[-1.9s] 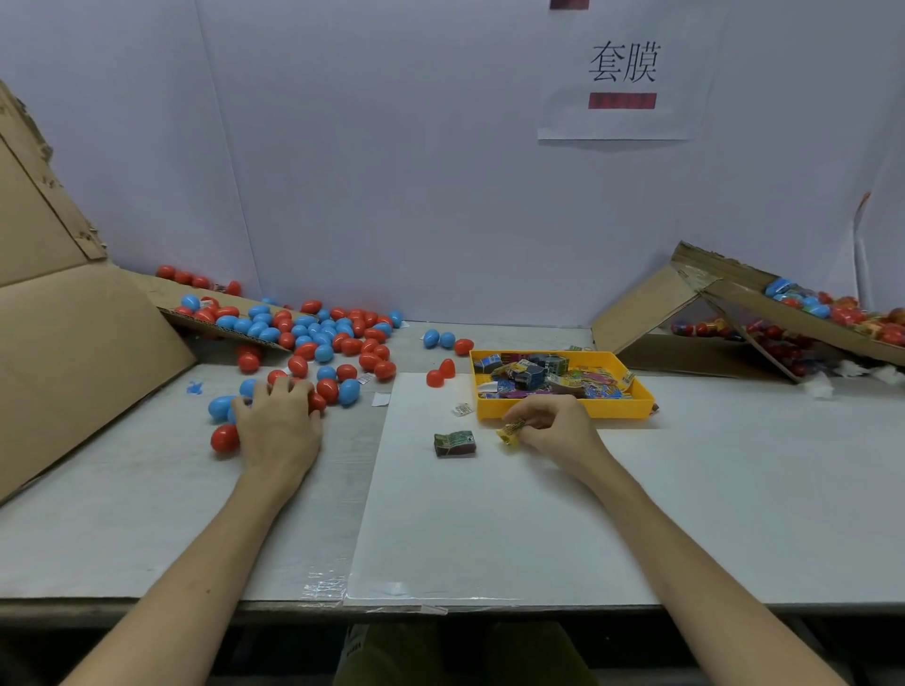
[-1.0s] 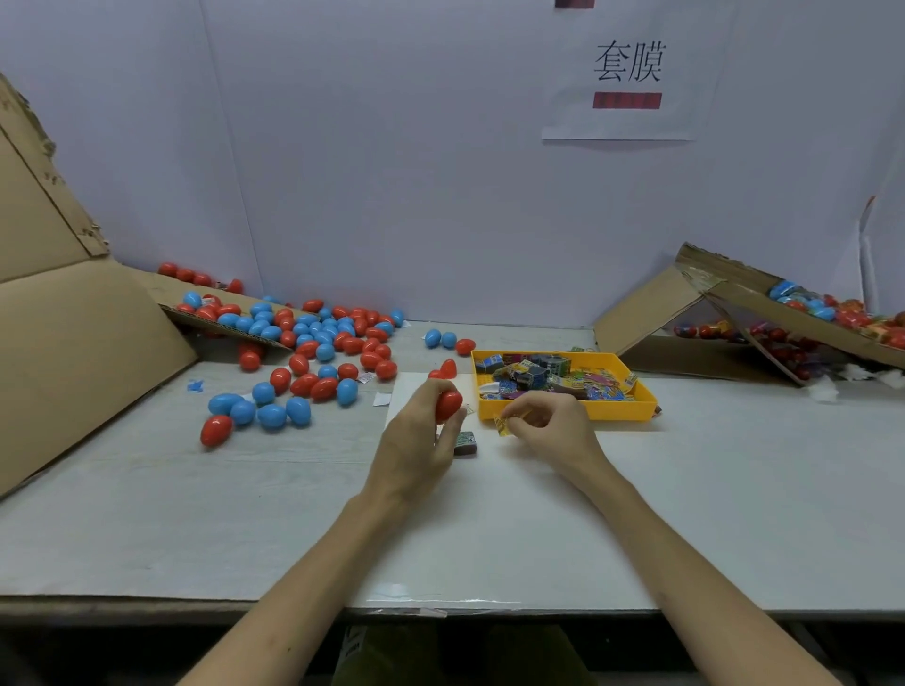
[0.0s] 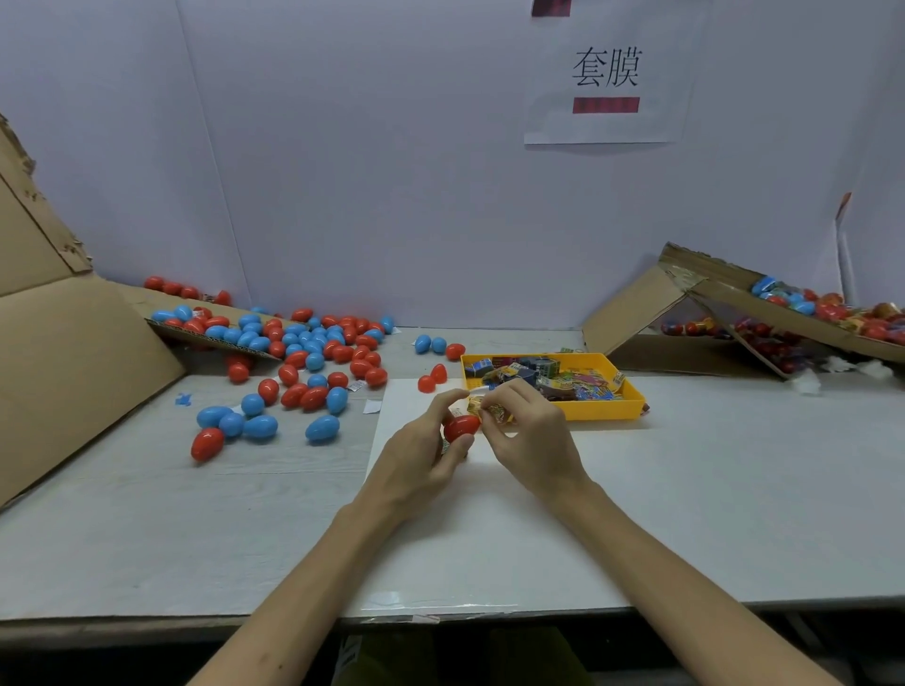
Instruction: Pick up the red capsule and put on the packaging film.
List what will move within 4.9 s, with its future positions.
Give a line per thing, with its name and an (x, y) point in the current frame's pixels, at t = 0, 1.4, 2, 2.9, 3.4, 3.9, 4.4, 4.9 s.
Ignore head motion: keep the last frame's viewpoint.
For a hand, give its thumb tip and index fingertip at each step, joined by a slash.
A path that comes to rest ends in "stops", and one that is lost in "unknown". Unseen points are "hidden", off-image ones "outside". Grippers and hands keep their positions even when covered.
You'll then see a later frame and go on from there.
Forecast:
red egg-shaped capsule: (461, 427) (431, 431) (428, 428) (429, 426) (443, 412) (447, 416) (452, 423) (453, 424)
yellow printed film sleeve: (482, 406) (458, 418) (456, 421) (461, 423) (467, 403) (462, 407) (466, 416) (467, 419)
left hand: (472, 433)/(468, 384) (453, 429)/(452, 429) (452, 420)/(444, 426) (448, 421)/(444, 422) (448, 412)/(441, 395) (454, 420)/(454, 391) (463, 432)/(462, 405) (466, 436)/(463, 407)
right hand: (483, 413)/(483, 405) (461, 425)/(456, 402) (456, 422)/(459, 405) (465, 419)/(456, 419) (480, 404)/(468, 395) (477, 406)/(465, 399) (467, 416)/(464, 416) (465, 417)/(461, 416)

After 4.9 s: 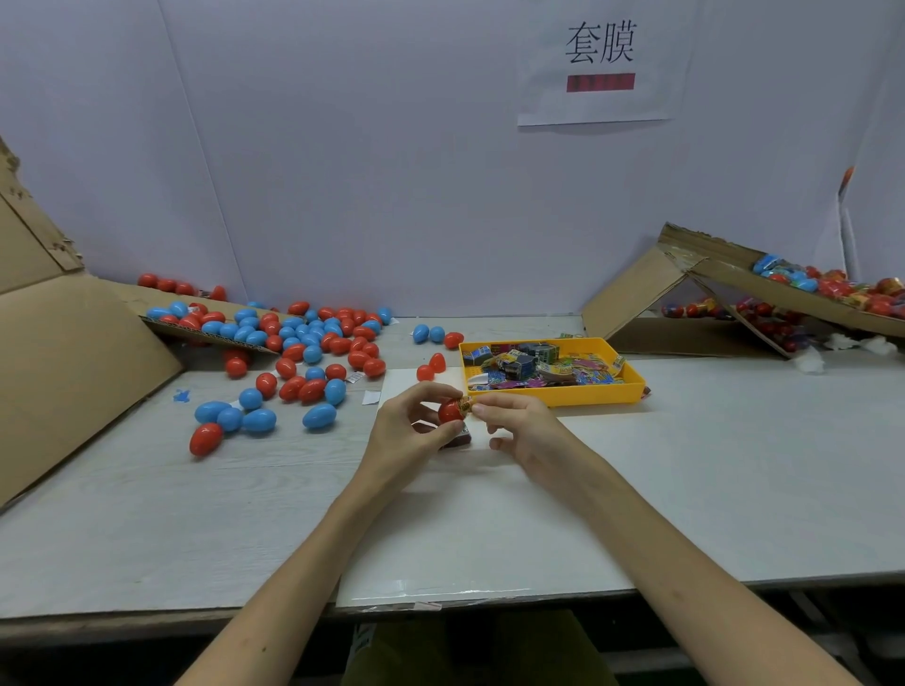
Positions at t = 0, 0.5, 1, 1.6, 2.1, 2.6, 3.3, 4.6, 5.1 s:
yellow printed film sleeve: (465, 406) (463, 407) (468, 403) (461, 404) (456, 400) (455, 384) (465, 394) (463, 405) (451, 387)
left hand: (465, 423)/(461, 394) (465, 425)/(460, 400) (460, 422)/(462, 395) (459, 421)/(458, 397) (459, 410)/(453, 400) (447, 396)/(448, 387) (461, 407)/(457, 390) (466, 417)/(457, 400) (445, 391)/(442, 388)
right hand: (464, 405)/(459, 404) (466, 408)/(461, 406) (470, 409)/(464, 407) (466, 413)/(459, 407) (471, 412)/(457, 390) (453, 417)/(473, 386) (472, 386)/(473, 381) (465, 405)/(464, 398) (454, 410)/(471, 408)

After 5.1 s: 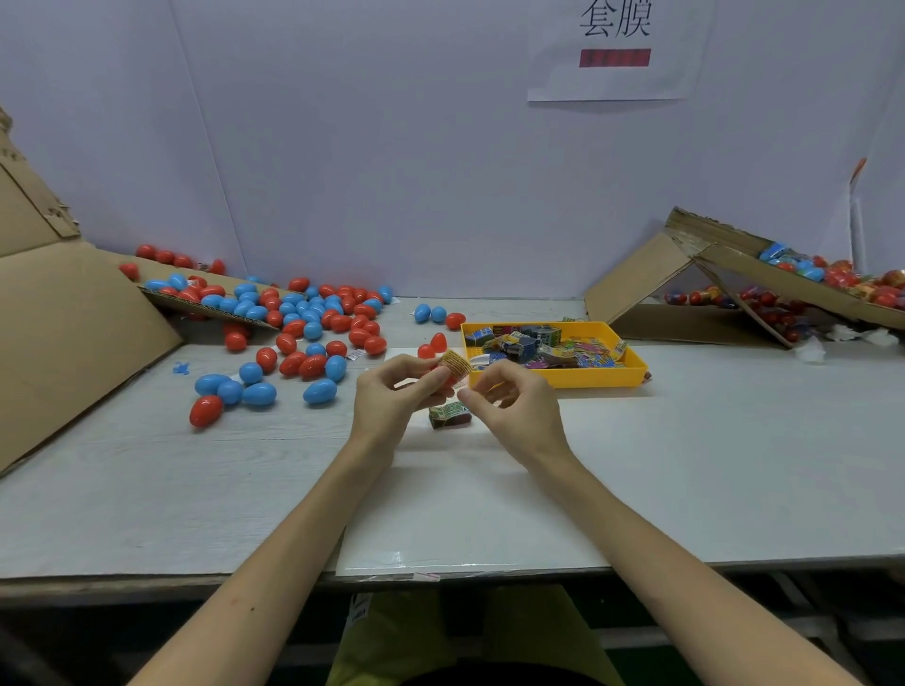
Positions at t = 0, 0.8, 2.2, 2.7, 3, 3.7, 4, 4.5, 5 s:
red egg-shaped capsule: (445, 382) (482, 361) (477, 365) (472, 370) (468, 371) (467, 374) (468, 370) (467, 372) (466, 378)
yellow printed film sleeve: (454, 365) (480, 344) (471, 355) (470, 363) (466, 365) (464, 365) (465, 358) (465, 365) (463, 367)
left hand: (447, 368)/(445, 366) (468, 350)/(484, 353) (466, 364)/(481, 358) (460, 356)/(470, 347) (456, 357)/(469, 351) (459, 362)/(467, 346) (457, 363)/(468, 349) (461, 363)/(472, 350) (459, 373)/(471, 357)
right hand: (456, 388)/(473, 387) (478, 373)/(494, 339) (479, 376)/(482, 344) (474, 379)/(476, 346) (472, 381)/(474, 346) (471, 384)/(471, 347) (468, 382)/(473, 345) (472, 383)/(476, 351) (474, 386)/(465, 346)

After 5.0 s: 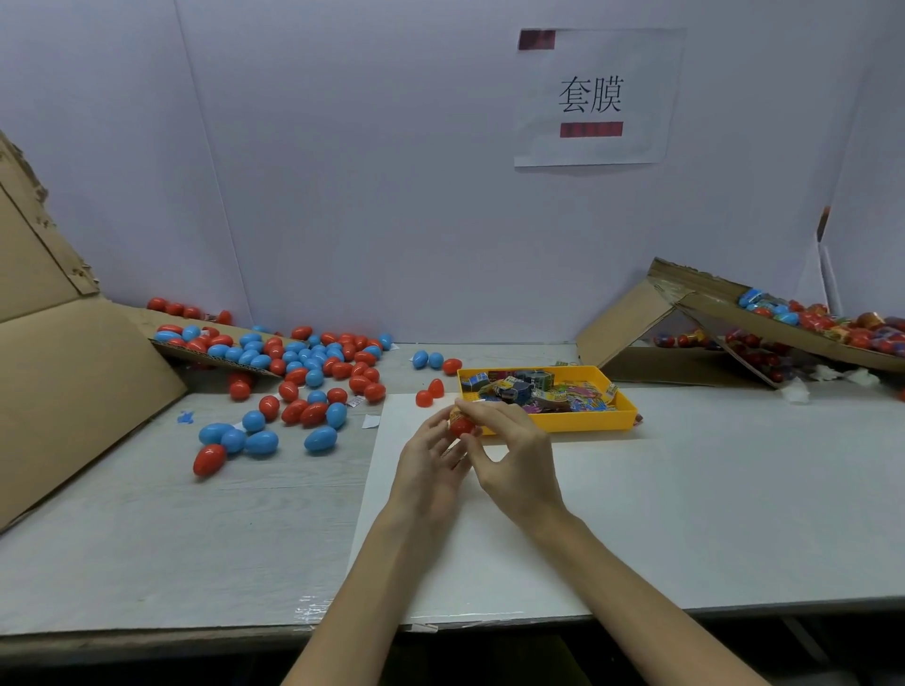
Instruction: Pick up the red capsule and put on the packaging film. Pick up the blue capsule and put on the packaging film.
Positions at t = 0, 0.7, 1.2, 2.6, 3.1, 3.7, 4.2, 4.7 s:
red egg-shaped capsule: (461, 424) (458, 425) (463, 419) (493, 400) (715, 286) hidden hidden hidden
yellow printed film sleeve: (458, 414) (458, 418) (463, 412) (500, 400) (719, 283) hidden hidden hidden
left hand: (455, 420)/(466, 404) (451, 415)/(463, 405) (454, 407)/(465, 404) (442, 413)/(443, 410) (440, 418)/(448, 413) (420, 400)/(421, 395) (446, 468)/(446, 446) (445, 467)/(441, 444)
right hand: (469, 432)/(460, 394) (463, 429)/(461, 408) (464, 429)/(466, 397) (505, 399)/(517, 382) (601, 308)/(586, 312) (486, 433)/(469, 427) (457, 462)/(449, 447) (457, 460)/(453, 449)

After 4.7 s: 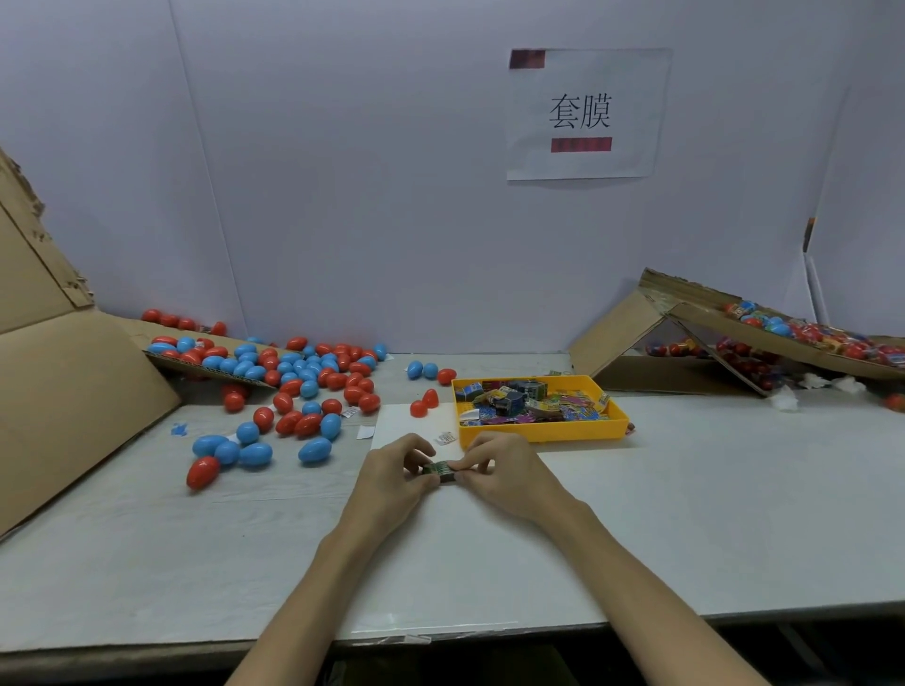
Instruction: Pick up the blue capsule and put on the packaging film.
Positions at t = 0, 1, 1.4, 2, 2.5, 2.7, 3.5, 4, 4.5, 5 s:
green printed film sleeve: (441, 468) (446, 473) (452, 472) (484, 435) (448, 452) (448, 447) (450, 449) (449, 455) (448, 466) (461, 450)
left hand: (438, 477)/(435, 455) (443, 486)/(449, 456) (441, 488)/(447, 460) (442, 484)/(445, 456) (446, 460)/(450, 460) (445, 448)/(452, 454) (444, 456)/(444, 464) (447, 465)/(442, 470) (437, 460)/(443, 469) (398, 442)/(399, 434)
right hand: (451, 470)/(446, 459) (447, 463)/(469, 476) (457, 463)/(466, 473) (490, 431)/(496, 439) (457, 453)/(462, 457) (451, 461)/(454, 466) (457, 446)/(457, 451) (455, 453)/(454, 455) (451, 458)/(444, 459) (463, 441)/(457, 439)

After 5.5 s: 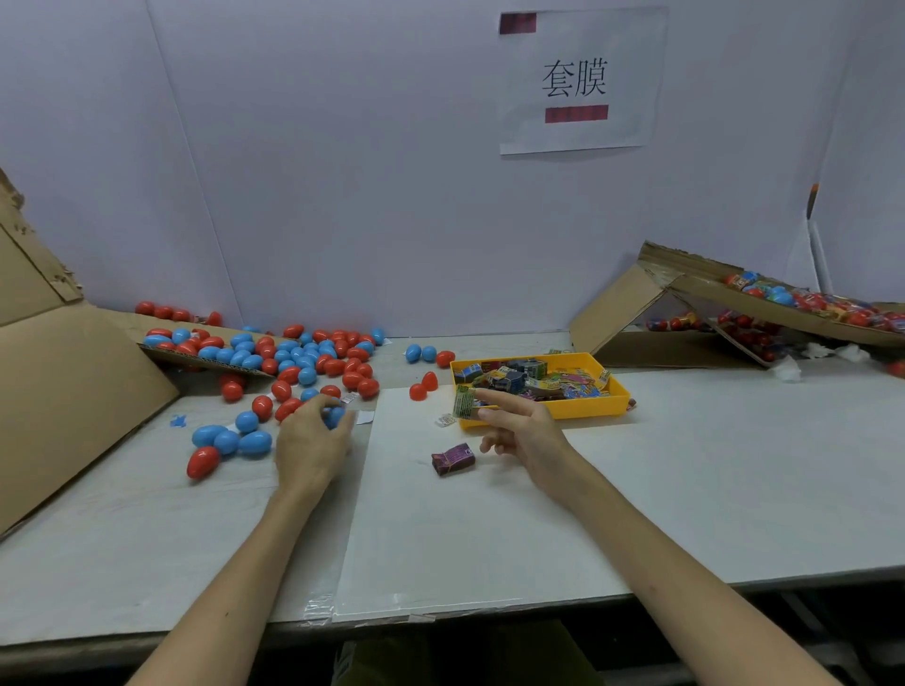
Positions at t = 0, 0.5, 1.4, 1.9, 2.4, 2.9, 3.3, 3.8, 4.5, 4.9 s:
blue egg-shaped capsule: (334, 416) (412, 412) (428, 421) (431, 422) (433, 428) (437, 434) (440, 438) stops
green printed film sleeve: (464, 405) (455, 409) (452, 415) (449, 420) (451, 426) (453, 432) stops
left hand: (350, 410)/(338, 402) (410, 400)/(410, 394) (432, 417)/(427, 405) (430, 415)/(429, 406) (440, 430)/(435, 418) (448, 445)/(443, 424) (450, 448)/(445, 425) (453, 453)/(446, 428) stops
right hand: (471, 412)/(469, 390) (468, 415)/(459, 400) (467, 416)/(454, 405) (464, 417)/(453, 408) (461, 422)/(454, 417) (458, 434)/(456, 436) (462, 433)/(456, 434) stops

